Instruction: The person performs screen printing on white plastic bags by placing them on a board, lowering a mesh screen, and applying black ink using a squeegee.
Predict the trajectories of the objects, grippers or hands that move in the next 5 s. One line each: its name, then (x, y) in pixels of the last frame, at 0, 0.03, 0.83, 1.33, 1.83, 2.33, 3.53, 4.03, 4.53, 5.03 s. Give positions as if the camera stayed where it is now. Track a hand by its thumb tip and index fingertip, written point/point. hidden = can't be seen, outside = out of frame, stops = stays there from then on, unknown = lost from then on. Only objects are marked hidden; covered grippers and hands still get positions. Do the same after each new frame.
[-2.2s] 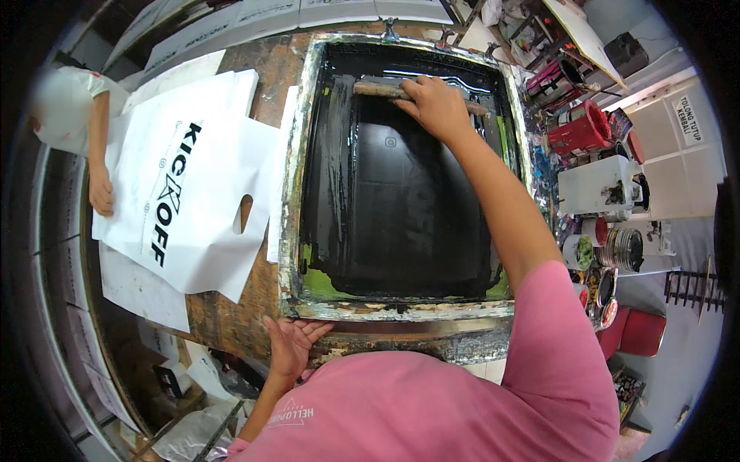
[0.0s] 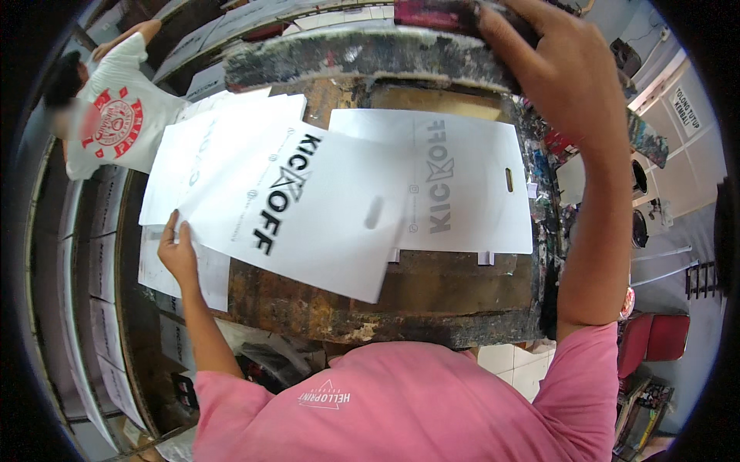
wooden squeegee: (474, 18) (476, 20) (468, 76) (469, 77) (477, 85) (472, 86) (485, 97) (451, 256) (440, 211) (443, 121)
ink-stained screen printing frame: (416, 55) (416, 58) (442, 114) (450, 118) (455, 124) (448, 122) (473, 133) (437, 190) (436, 187) (436, 180)
white KICKOFF plastic bag: (295, 202) (285, 201) (234, 218) (234, 218) (234, 218) (234, 218) (234, 218) (234, 218) hidden hidden
left hand: (183, 224)/(173, 211) (177, 224)/(168, 212) outside outside outside outside (488, 404)/(496, 364) (288, 278)/(342, 274) (288, 293)/(340, 292) (295, 291)/(345, 284)
right hand: (478, 10)/(506, 35) (477, 15)/(504, 32) (471, 80)/(501, 52) (480, 75)/(510, 97) (487, 80)/(514, 108) (483, 85)/(512, 108) (475, 105)/(507, 81) (437, 269)/(444, 246) (421, 226)/(427, 204) (423, 123)/(434, 119)

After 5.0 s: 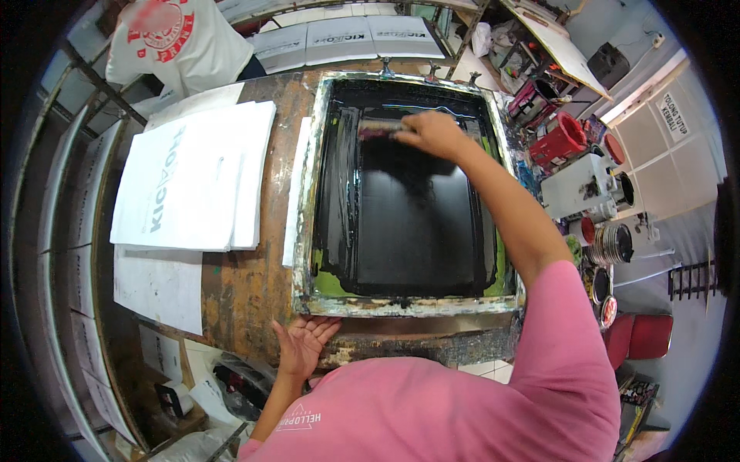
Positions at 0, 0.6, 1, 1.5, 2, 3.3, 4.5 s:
wooden squeegee: (419, 132) (496, 185) (507, 102) (508, 42) (508, 78) (414, 189) (483, 132)
ink-stained screen printing frame: (410, 196) (446, 203) (444, 155) (425, 108) (441, 133) (407, 206) (425, 179)
white KICKOFF plastic bag: (404, 242) (404, 242) (399, 219) (328, 204) (239, 208) (209, 97) hidden
white KICKOFF plastic bag: hidden hidden hidden (470, 205) (470, 205) hidden (396, 212)
left hand: (267, 318)/(318, 308) (291, 324)/(312, 257) (355, 279)/(316, 246) (195, 219)/(206, 214) (111, 197)/(122, 195) (278, 311)/(329, 312) (352, 289)/(315, 251)
right hand: (397, 135)/(408, 129) (471, 182)/(504, 153) (501, 87)/(537, 113) (516, 54)/(534, 67) (499, 72)/(517, 56) (396, 202)/(401, 184) (466, 139)/(491, 97)

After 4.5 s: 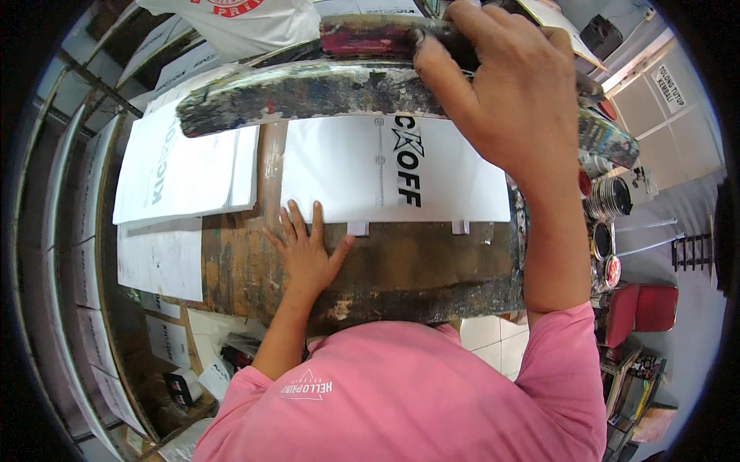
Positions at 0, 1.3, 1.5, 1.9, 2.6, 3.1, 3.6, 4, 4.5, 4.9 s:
wooden squeegee: (445, 44) outside (449, 28) (417, 232) (405, 88) (429, 227) (451, 26) (440, 5) outside outside
ink-stained screen printing frame: (399, 87) (354, 34) (390, 63) (404, 150) (400, 153) (404, 144) (425, 69) (410, 14) outside (429, 11)
white KICKOFF plastic bag: (393, 167) (213, 184) (222, 174) (222, 174) (222, 174) (222, 174) (222, 174) hidden hidden hidden
white KICKOFF plastic bag: hidden (392, 152) (392, 152) (392, 152) (392, 152) (392, 152) (392, 152) (399, 148) (334, 158) (235, 155)
left hand: (351, 240)/(314, 204) (113, 197)/(101, 193) (216, 187)/(217, 144) (256, 249)/(314, 246) (261, 269)/(312, 267) (246, 272)/(305, 255) (351, 235)/(316, 191) (353, 207)/(322, 176) (209, 191)/(197, 173) (162, 185)/(143, 181)
right hand: (428, 46)/(449, 19) outside (439, 27)/outside (403, 244)/(406, 223) (387, 95)/(395, 84) (410, 238)/(423, 219) (418, 26)/(449, 2) outside outside outside

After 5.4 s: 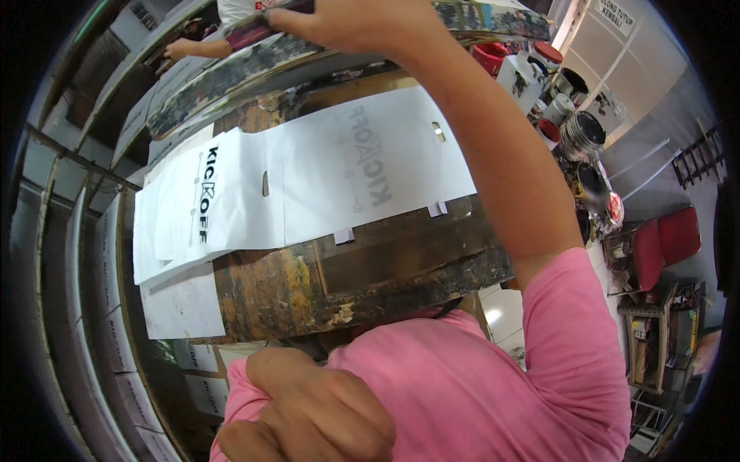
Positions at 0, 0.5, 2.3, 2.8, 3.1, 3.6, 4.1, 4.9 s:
wooden squeegee: (295, 16) (305, 20) (328, 49) (390, 184) (388, 206) (348, 91) (381, 177) (351, 124)
ink-stained screen printing frame: (335, 52) (367, 45) (341, 91) (347, 151) (358, 160) (369, 164) (373, 166) (336, 129)
left hand: outside outside/(441, 442) (284, 266)/(325, 297) (221, 272)/(293, 245) (267, 278)/(322, 269) (271, 286)/(328, 286) (268, 283)/(323, 279) (295, 266)/(305, 235)
right hand: (273, 9)/(334, 16) (281, 12)/(328, 6) (314, 44)/(361, 30) (378, 198)/(373, 164) (379, 216)/(372, 196) (335, 100)/(333, 90) (369, 194)/(367, 175) (337, 141)/(356, 113)

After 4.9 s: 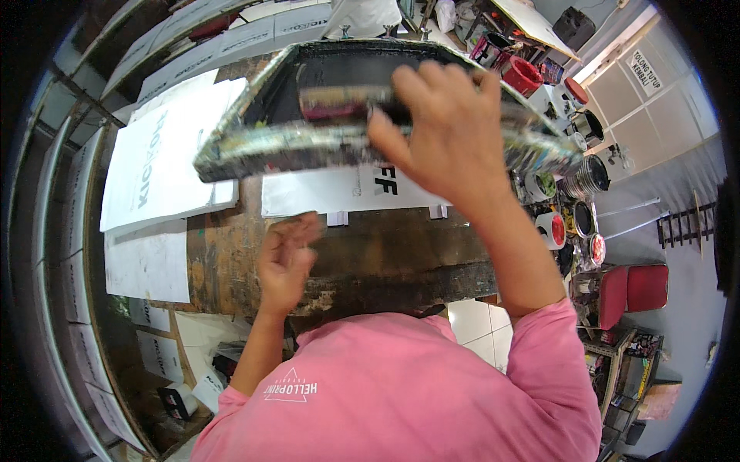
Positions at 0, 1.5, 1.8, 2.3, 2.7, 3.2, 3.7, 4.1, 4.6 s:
wooden squeegee: (399, 104) (400, 58) (397, 212) (380, 133) (373, 91) (406, 177) (402, 115) (396, 52) outside
ink-stained screen printing frame: (382, 104) (385, 75) (380, 137) (378, 150) (379, 152) (382, 124) (357, 38) outside (404, 7)
white KICKOFF plastic bag: hidden (366, 161) hidden hidden hidden hidden (370, 150) (374, 126) (247, 182)
left hand: (287, 243)/(301, 209) (178, 198)/(235, 149) (236, 244)/(293, 240) (239, 269)/(292, 272) (240, 265)/(292, 260) (181, 278)/(266, 219) (337, 233)/(294, 196) (290, 153)/(271, 136) (150, 199)/(142, 185)
right hand: (379, 118)/(408, 93) (374, 68)/(408, 15) (377, 227)/(383, 208) (361, 147)/(367, 130) (352, 99)/(363, 95) (385, 188)/(397, 161) outside/(423, 8) outside outside

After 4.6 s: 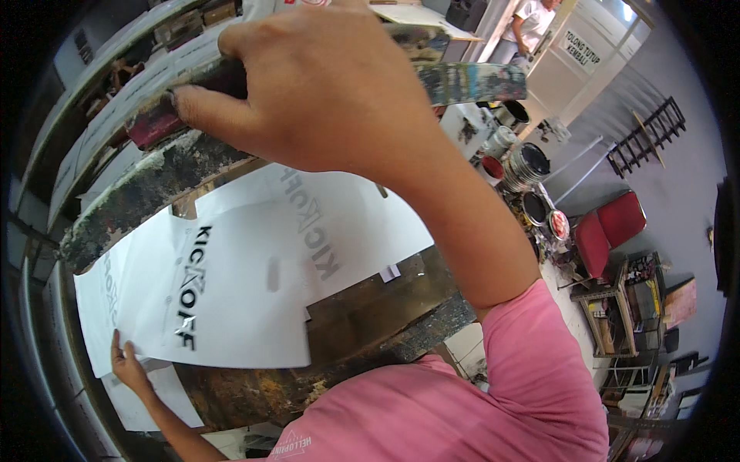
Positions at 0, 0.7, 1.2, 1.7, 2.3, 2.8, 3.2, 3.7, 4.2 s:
wooden squeegee: (237, 81) (335, 240) (287, 157) (349, 286) (334, 257) (306, 208) (278, 155) (241, 77) (245, 104)
ink-stained screen printing frame: (277, 127) (314, 226) (313, 235) (318, 234) (299, 246) (226, 170) (199, 143) (218, 149) (226, 166)
white KICKOFF plastic bag: (208, 289) (155, 290) (155, 290) (155, 290) (155, 290) hidden hidden hidden hidden
white KICKOFF plastic bag: (341, 225) (341, 225) (341, 225) (341, 225) (341, 225) (341, 225) (238, 226) (208, 296) (158, 296)
left hand: (126, 333)/(114, 320) (227, 368)/(271, 341) (241, 376)/(284, 367) (237, 366)/(276, 354) (207, 390)/(244, 346) (304, 316)/(253, 295) (306, 299)/(251, 275) (171, 321)/(152, 305) (98, 311)/(78, 301)
right hand: (217, 85)/(288, 86) (329, 247)/(312, 232) (269, 169)/(274, 154) (334, 304)/(330, 282) (311, 281)/(330, 254) (229, 100)/(292, 104) (220, 35)/(273, 47) (239, 85)/(272, 55) (239, 113)/(271, 72)

